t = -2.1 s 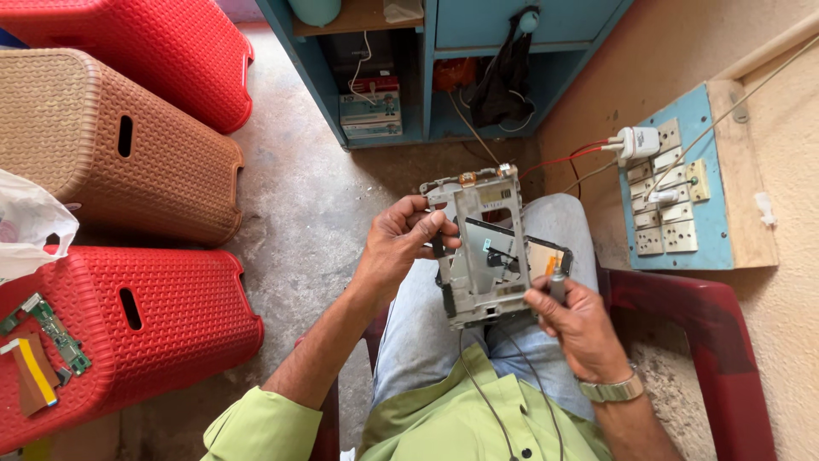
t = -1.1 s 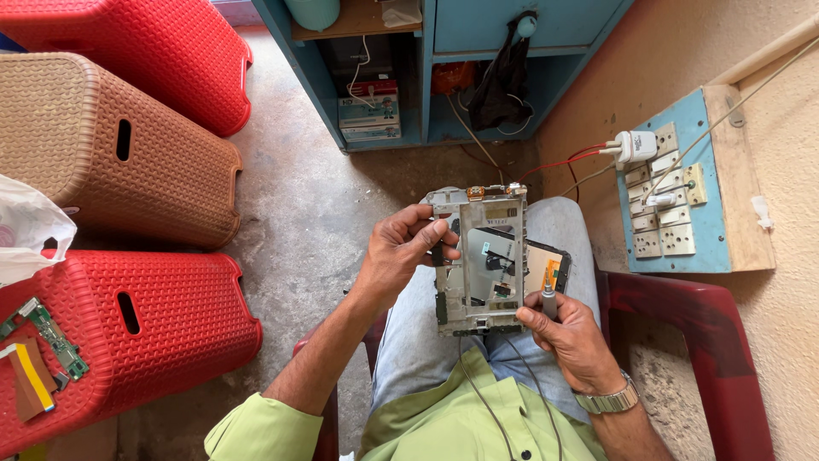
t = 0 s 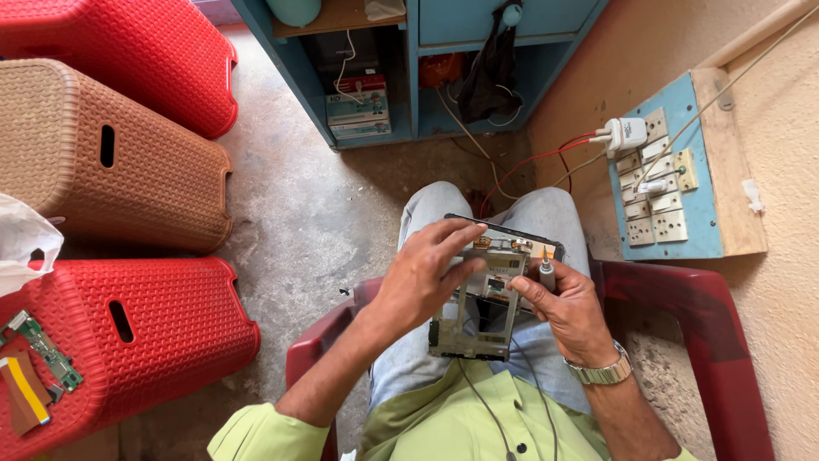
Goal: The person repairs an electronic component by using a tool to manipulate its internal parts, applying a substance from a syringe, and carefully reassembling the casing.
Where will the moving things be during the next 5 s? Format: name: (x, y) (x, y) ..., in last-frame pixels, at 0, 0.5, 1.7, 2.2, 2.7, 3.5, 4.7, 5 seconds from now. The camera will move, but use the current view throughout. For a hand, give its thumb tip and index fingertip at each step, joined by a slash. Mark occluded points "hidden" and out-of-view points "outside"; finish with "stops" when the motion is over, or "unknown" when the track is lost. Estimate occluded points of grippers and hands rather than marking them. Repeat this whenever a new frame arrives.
gray metal tablet frame: (477, 297) (478, 297) (475, 303) (476, 305) (474, 300) (479, 314) (462, 263) (462, 261)
small gray screwdriver: (546, 273) (550, 254) (545, 266) (545, 268) (544, 246) (529, 229) (477, 215) (462, 208)
left hand: (480, 263)/(480, 225) (480, 259)/(486, 232) (474, 259)/(469, 247) (472, 262)/(467, 252) (462, 244)/(471, 238) (462, 240)/(456, 225) (410, 216)/(430, 212) (410, 216)/(430, 210)
right hand: (522, 283)/(518, 274) (518, 262)/(520, 236) (512, 275)/(515, 259) (513, 278)/(513, 265) (516, 257)/(519, 248) (511, 233)/(510, 206) (477, 222)/(480, 207) (460, 215)/(462, 200)

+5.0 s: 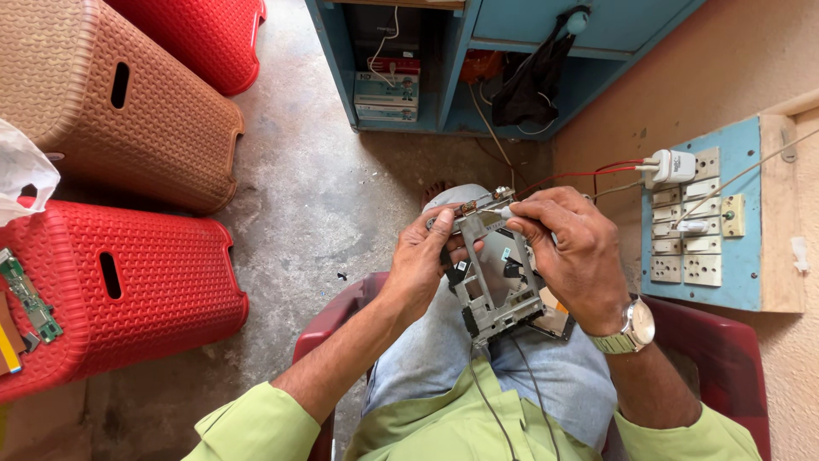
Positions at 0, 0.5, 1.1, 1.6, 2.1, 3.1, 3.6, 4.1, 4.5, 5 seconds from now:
small gray screwdriver: (514, 214) (513, 210) (506, 214) (501, 217) (503, 216) (496, 208) (494, 211) (505, 209) (503, 210) (517, 211)
right hand: (510, 221)/(516, 205) (507, 220)/(513, 206) (510, 227)/(508, 206) (505, 236)/(503, 209) (499, 227)/(513, 211) (502, 227)/(502, 205) (508, 228)/(504, 201) stops

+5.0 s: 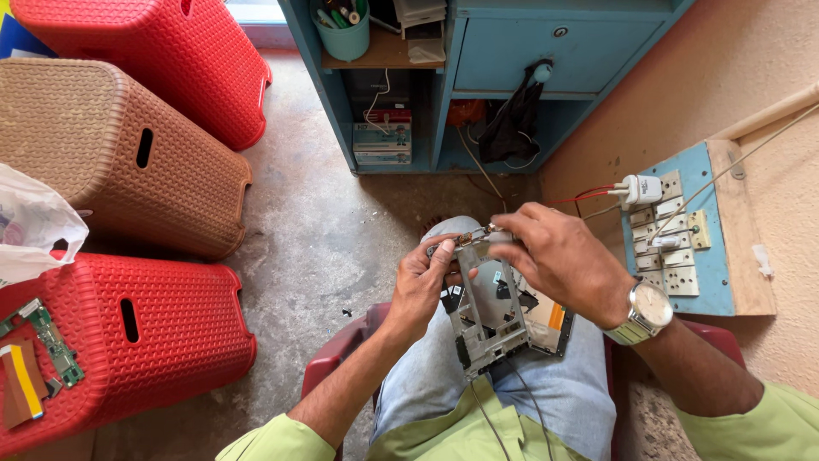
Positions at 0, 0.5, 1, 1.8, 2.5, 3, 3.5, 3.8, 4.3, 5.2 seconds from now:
gray metal tablet frame: (485, 302) (489, 306) (487, 305) (511, 256) (563, 262) (560, 243) (533, 297) (525, 285) (520, 283) (518, 285)
small gray screwdriver: (500, 237) (499, 237) (509, 243) (580, 243) (618, 243) (622, 215) (593, 287) (555, 264) (519, 274) (509, 279)
left hand: (446, 244)/(464, 240) (445, 242)/(462, 238) (452, 250)/(466, 246) (460, 198)/(467, 196) unknown
right hand: (496, 254)/(494, 229) (514, 249)/(503, 237) (510, 255)/(509, 239) (591, 259)/(561, 257) (620, 261)/(610, 262) (625, 232)/(625, 233) (579, 277)/(590, 268) (562, 280)/(565, 257) (527, 282)/(528, 265) (519, 287)/(518, 270)

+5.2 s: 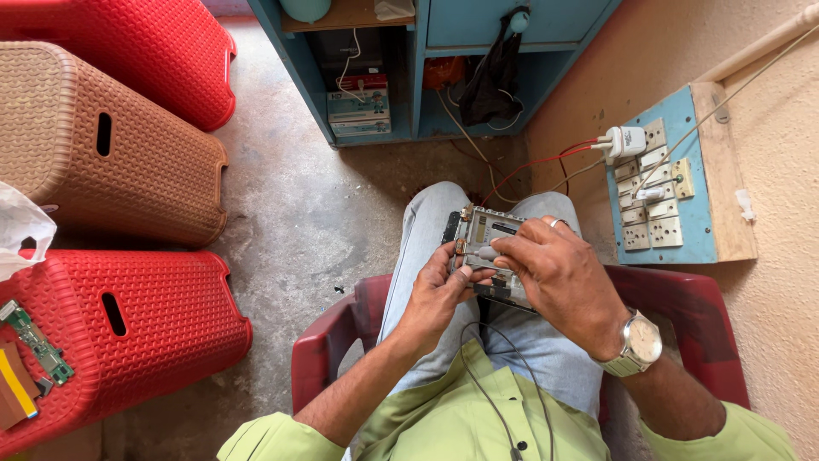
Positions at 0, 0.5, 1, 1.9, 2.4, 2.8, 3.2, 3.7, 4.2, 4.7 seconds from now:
gray metal tablet frame: (502, 257) (494, 253) (489, 255) (481, 252) (486, 253) (478, 249) (480, 254) (483, 259) (490, 263) (491, 261)
small gray screwdriver: (490, 254) (479, 263) (475, 259) (466, 258) (470, 255) (460, 253) (461, 256) (457, 252) (465, 253) (468, 255)
left hand: (466, 266)/(471, 243) (468, 269)/(471, 241) (464, 267)/(466, 239) (458, 266)/(461, 239) (457, 263)/(459, 233) (453, 261)/(457, 235) stops
right hand: (500, 262)/(499, 244) (501, 270)/(489, 256) (494, 264)/(479, 243) (487, 268)/(472, 249) (479, 263)/(483, 245) (469, 265)/(478, 255) (476, 264)/(467, 249) (467, 267)/(467, 249) (466, 262)/(465, 241) (485, 256)/(472, 244)

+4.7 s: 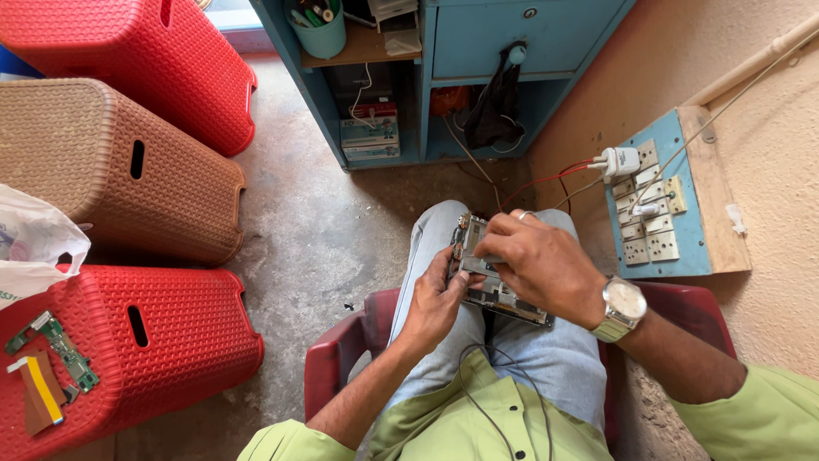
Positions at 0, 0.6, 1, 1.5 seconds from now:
small gray screwdriver: (479, 264) (520, 258) (522, 268) (515, 274)
left hand: (462, 272)/(465, 248) (460, 274)/(451, 240) (450, 277)/(428, 239) (474, 267)/(475, 267)
right hand: (494, 265)/(482, 253) (511, 272)/(509, 248) (512, 280)/(510, 259) (510, 289)/(504, 266)

